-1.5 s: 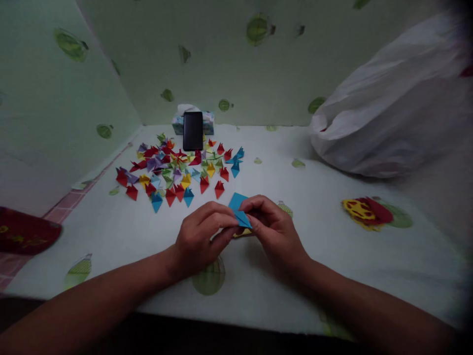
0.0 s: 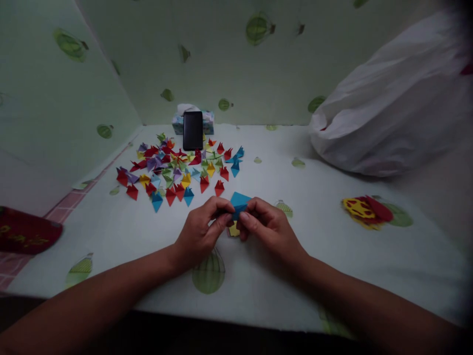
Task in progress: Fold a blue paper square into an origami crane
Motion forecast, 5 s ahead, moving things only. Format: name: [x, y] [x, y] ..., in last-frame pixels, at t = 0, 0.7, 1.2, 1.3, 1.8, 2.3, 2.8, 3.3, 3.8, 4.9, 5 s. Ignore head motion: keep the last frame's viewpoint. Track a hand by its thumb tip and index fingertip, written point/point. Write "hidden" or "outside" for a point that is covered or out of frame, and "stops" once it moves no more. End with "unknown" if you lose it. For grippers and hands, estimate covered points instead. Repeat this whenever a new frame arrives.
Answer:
left hand: [230, 215]/[233, 214] [232, 215]/[229, 211] [235, 219]/[235, 216] [237, 220]/[235, 216] [235, 219]/[238, 217] [233, 215]/[236, 217] [234, 217]/[235, 215] [234, 219]/[231, 224] [238, 219]/[234, 221] [238, 217]/[232, 213] [240, 218]/[233, 215]
right hand: [237, 214]/[242, 220] [235, 213]/[244, 222] [237, 209]/[243, 222] [237, 208]/[242, 221] [237, 208]/[241, 222] [234, 214]/[243, 218] [236, 214]/[242, 216] [241, 209]/[240, 209] [238, 209]/[242, 220] [237, 216]/[238, 212] [241, 213]/[239, 214]

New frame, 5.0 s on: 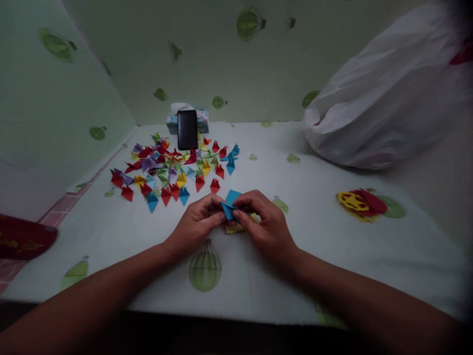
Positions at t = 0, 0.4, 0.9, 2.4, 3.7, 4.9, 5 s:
left hand: [234, 216]/[228, 213] [236, 220]/[232, 218] [232, 219]/[232, 218] [229, 208]/[223, 206] [229, 207]/[219, 204] [233, 214]/[228, 213] [233, 211]/[229, 214]
right hand: [235, 210]/[233, 211] [236, 212]/[241, 215] [236, 211]/[231, 213] [232, 217]/[231, 218] [228, 224]/[222, 227] [228, 214]/[237, 218] [228, 214]/[237, 217]

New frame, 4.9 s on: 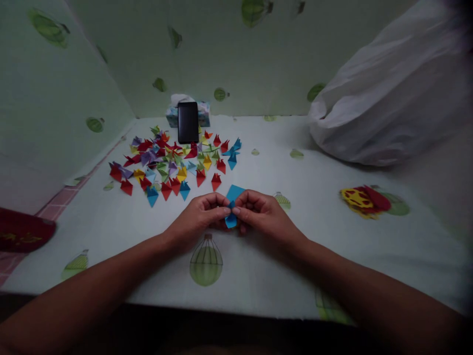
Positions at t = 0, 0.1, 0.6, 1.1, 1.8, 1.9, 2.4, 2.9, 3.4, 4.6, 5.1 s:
left hand: [235, 209]/[230, 208] [235, 206]/[231, 209] [236, 205]/[232, 209] [236, 207]/[230, 210] [236, 210]/[230, 212] [237, 212]/[231, 213] [236, 212]/[231, 214] [237, 215]/[231, 217] [239, 218]/[234, 220] [231, 208]/[229, 212] [231, 209]/[228, 211]

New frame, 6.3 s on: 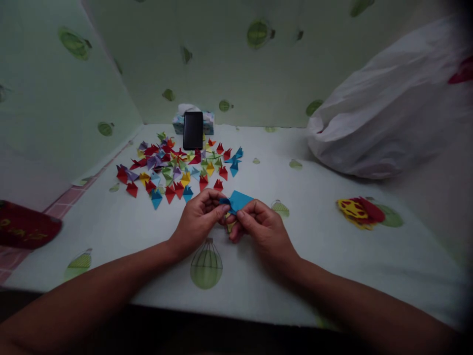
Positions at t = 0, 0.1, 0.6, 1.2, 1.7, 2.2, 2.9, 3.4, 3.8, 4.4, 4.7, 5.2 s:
partly folded blue origami paper: [226, 205] [226, 204] [228, 204] [232, 210] [231, 211] [231, 213] [230, 212] [230, 213] [231, 214] [229, 217] stops
left hand: [232, 207]/[224, 201] [232, 207]/[225, 201] [232, 208]/[224, 202] [235, 214]/[231, 209] [235, 215]/[232, 211] [232, 204]/[231, 209] [232, 208]/[229, 206] [234, 207]/[231, 208] [234, 206]/[230, 210] [235, 208]/[229, 214] stops
right hand: [234, 211]/[240, 220] [232, 212]/[240, 222] [231, 213]/[237, 223] [235, 207]/[241, 212] [232, 211]/[237, 213] [229, 216]/[235, 212] [235, 206]/[236, 212] [233, 211]/[236, 212] [230, 216]/[236, 212] [229, 217]/[234, 215] [230, 215]/[234, 215] [235, 212]/[238, 218]

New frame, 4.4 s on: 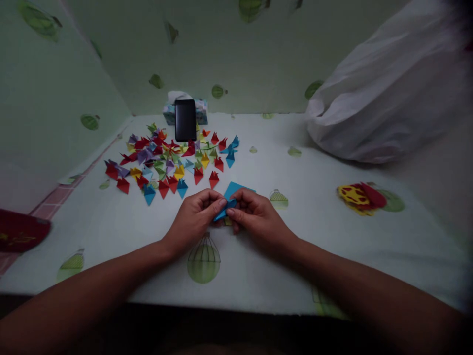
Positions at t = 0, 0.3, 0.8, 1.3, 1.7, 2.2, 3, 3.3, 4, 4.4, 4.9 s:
left hand: [231, 201]/[225, 207] [232, 203]/[226, 204] [233, 203]/[228, 207] [233, 206]/[229, 211] [228, 199]/[222, 204] [227, 202]/[224, 205] [228, 205]/[222, 204] [229, 205]/[223, 204] [232, 205]/[226, 206] [233, 209]/[227, 208] [235, 214]/[228, 211]
right hand: [225, 210]/[230, 208] [226, 208]/[230, 208] [230, 205]/[234, 211] [230, 204]/[234, 213] [228, 204]/[234, 207] [229, 201]/[232, 208] [226, 207]/[230, 208] [225, 208]/[231, 210] [226, 209]/[234, 213] [228, 207]/[234, 208] [230, 206]/[234, 209]

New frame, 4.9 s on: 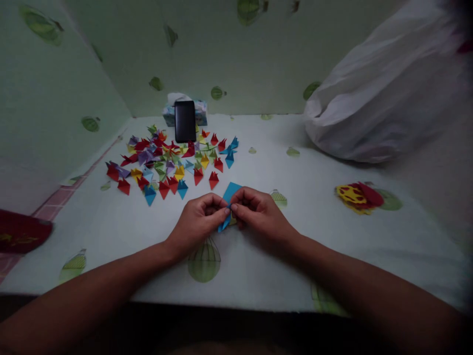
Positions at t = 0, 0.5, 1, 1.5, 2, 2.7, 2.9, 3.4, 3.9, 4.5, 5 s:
partly folded blue origami paper: [225, 219] [226, 221] [227, 210] [227, 211] [225, 210] [223, 209] [229, 204] [226, 205] [228, 201] stops
left hand: [235, 213]/[227, 211] [236, 213]/[229, 212] [232, 210]/[225, 201] [231, 213]/[227, 203] [228, 210]/[223, 200] [224, 201]/[221, 196] [226, 206]/[225, 196] [226, 202]/[221, 186] [228, 198]/[222, 200] [230, 202]/[223, 192] [227, 204]/[225, 201]
right hand: [230, 206]/[234, 209] [232, 198]/[236, 212] [226, 210]/[234, 211] [229, 212]/[235, 211] [229, 211]/[230, 208] [230, 208]/[227, 208] [233, 199]/[233, 192] [229, 205]/[235, 207] [232, 200]/[238, 205] [231, 201]/[239, 204] [231, 205]/[234, 205]

